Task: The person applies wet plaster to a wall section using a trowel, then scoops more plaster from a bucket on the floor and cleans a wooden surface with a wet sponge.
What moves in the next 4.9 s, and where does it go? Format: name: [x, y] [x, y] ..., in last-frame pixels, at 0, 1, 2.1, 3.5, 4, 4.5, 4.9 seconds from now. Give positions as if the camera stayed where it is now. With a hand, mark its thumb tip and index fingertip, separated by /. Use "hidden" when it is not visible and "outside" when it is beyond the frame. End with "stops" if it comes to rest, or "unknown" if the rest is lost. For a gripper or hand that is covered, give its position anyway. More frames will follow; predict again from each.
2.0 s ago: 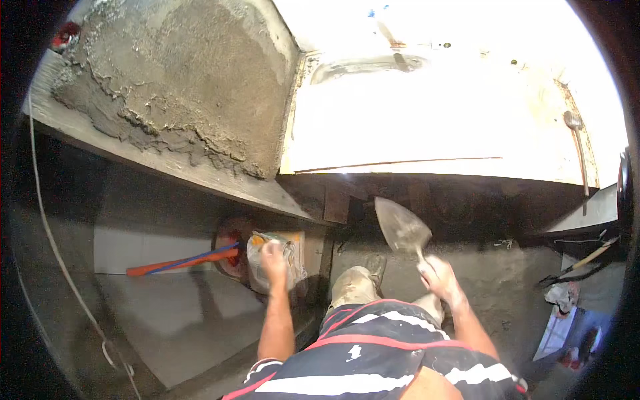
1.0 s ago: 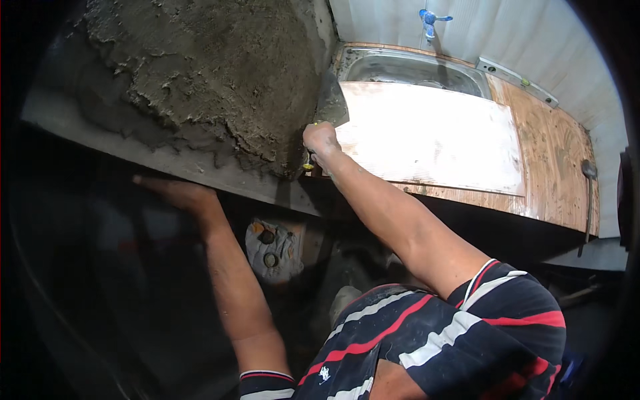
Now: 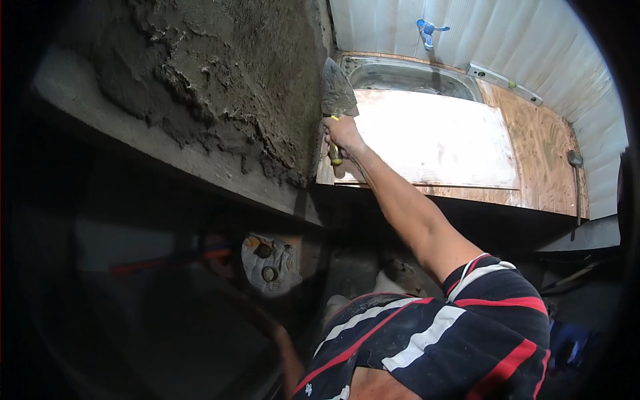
pointed steel trowel with yellow handle: [338, 98] [346, 108] [314, 107] [333, 89] [338, 103] [331, 86] [339, 90]
left hand: [258, 306]/[251, 298] [278, 326]/[283, 328] [276, 302]/[278, 306] [304, 327]/[307, 332] [297, 329]/[301, 334] [300, 323]/[304, 329] [298, 335]/[304, 341]
right hand: [326, 122]/[328, 131] [334, 138]/[337, 145] [303, 139]/[307, 147] [326, 104]/[326, 108] [330, 115]/[330, 123] [329, 119]/[332, 127] [332, 127]/[336, 133]

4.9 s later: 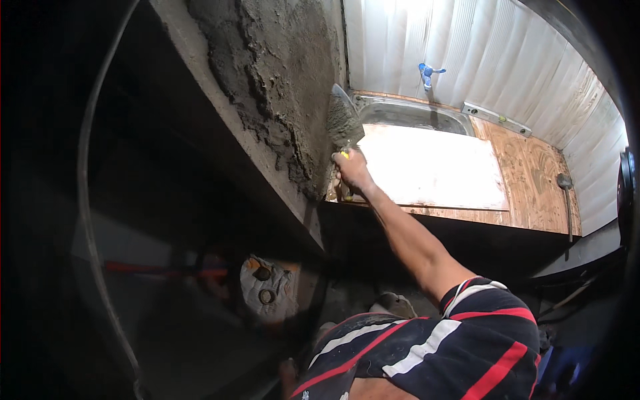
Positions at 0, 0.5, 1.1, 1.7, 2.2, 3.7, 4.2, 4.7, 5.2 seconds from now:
pointed steel trowel with yellow handle: [344, 123] [346, 121] [359, 119] [340, 151] [340, 164] [330, 21] [335, 39] [314, 80] [326, 60]
left hand: [290, 357]/[295, 364] [281, 348]/[287, 355] [283, 348]/[288, 355] [291, 358]/[295, 364] [286, 329]/[289, 337] [302, 349]/[302, 353] [284, 327]/[284, 330] [290, 332]/[289, 333] [292, 341]/[291, 345]
right hand: [336, 155]/[339, 161] [338, 149]/[342, 156] [351, 148]/[352, 152] [327, 175]/[330, 182] [329, 188]/[331, 197] [315, 69]/[321, 69] [324, 78]/[327, 90] [309, 148]/[320, 150] [317, 113]/[324, 119]

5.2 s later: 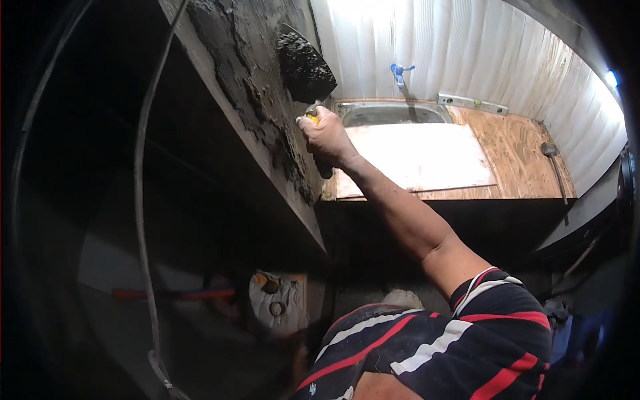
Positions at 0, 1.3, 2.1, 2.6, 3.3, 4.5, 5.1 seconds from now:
pointed steel trowel with yellow handle: [305, 72] [509, 336] outside [496, 386] [475, 384] [473, 371] [460, 368]
left hand: [307, 346]/[307, 350] [349, 294]/[341, 299] [400, 301]/[395, 303] [366, 372]/[360, 370] [381, 347]/[370, 342] [355, 319]/[350, 321] [424, 361]/[421, 356]
right hand: [303, 118]/[309, 122] [492, 347]/[486, 352] [515, 387]/[512, 390] [487, 385]/[484, 387] [470, 389]/[468, 393] [460, 379]/[458, 383] [452, 365]/[451, 367]

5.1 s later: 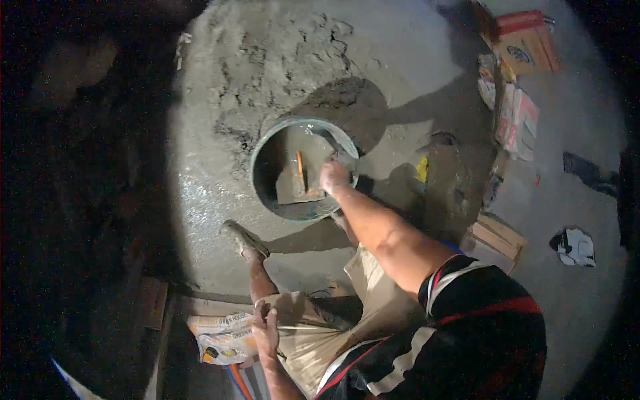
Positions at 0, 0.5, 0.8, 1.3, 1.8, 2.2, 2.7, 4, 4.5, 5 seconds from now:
pointed steel trowel with yellow handle: [338, 158] [355, 177] [400, 164] [436, 197] [455, 209] [424, 193] [330, 114] [360, 115] [331, 100] [336, 138]
left hand: [271, 312]/[263, 302] [247, 281]/[237, 270] [235, 199]/[217, 190] [258, 205]/[232, 196] [269, 222]/[252, 207] [242, 166]/[219, 158] [259, 137]/[249, 138] [255, 144]/[243, 148] [261, 140]/[247, 144] [261, 140]/[249, 143]
right hand: [323, 175]/[325, 176] [367, 218]/[369, 220] [393, 184]/[392, 189] [423, 226]/[427, 222] [450, 232]/[450, 235] [424, 228]/[422, 225] [342, 133]/[347, 136] [353, 141]/[354, 139] [348, 121]/[352, 120] [353, 158]/[358, 158]

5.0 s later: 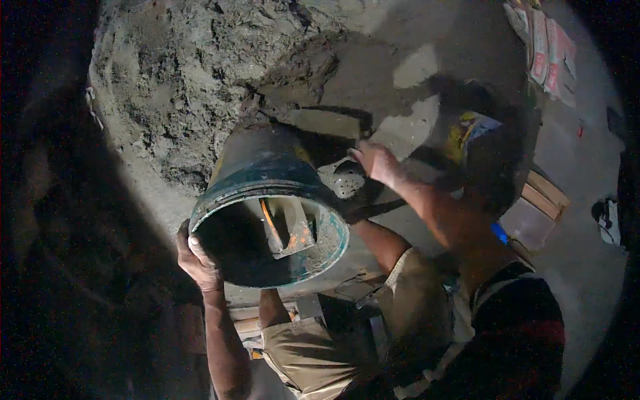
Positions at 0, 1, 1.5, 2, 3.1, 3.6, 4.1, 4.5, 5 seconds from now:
pointed steel trowel with yellow handle: [325, 126] [392, 101] [348, 106] [320, 132] [318, 108] [339, 131] [378, 70] [300, 101] [296, 114]
right hand: [355, 152]/[362, 148] [390, 121]/[387, 124] [362, 133]/[365, 131] [327, 152]/[331, 145] [337, 134]/[343, 133] [370, 154]/[372, 148] [369, 114]/[374, 113] [330, 122]/[338, 121] [324, 130]/[335, 129]

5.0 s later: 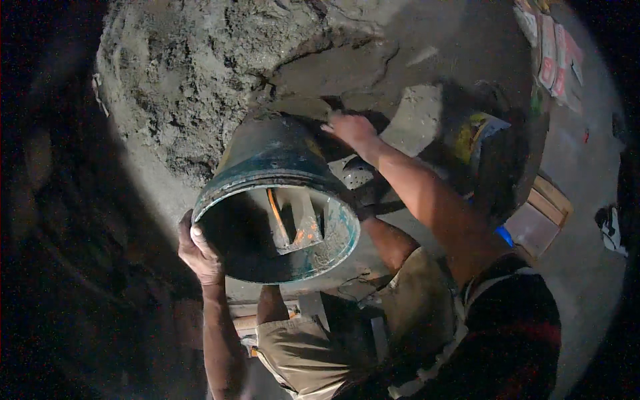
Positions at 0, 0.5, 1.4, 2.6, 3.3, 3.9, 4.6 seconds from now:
pointed steel trowel with yellow handle: [302, 108] [400, 77] [321, 76] [537, 188] [362, 27] [344, 80] [324, 97]
right hand: [331, 125]/[342, 124] [396, 106]/[397, 105] [321, 105]/[322, 106] [522, 216]/[529, 215] [371, 71]/[376, 63] [366, 101]/[372, 96] [340, 124]/[349, 119]

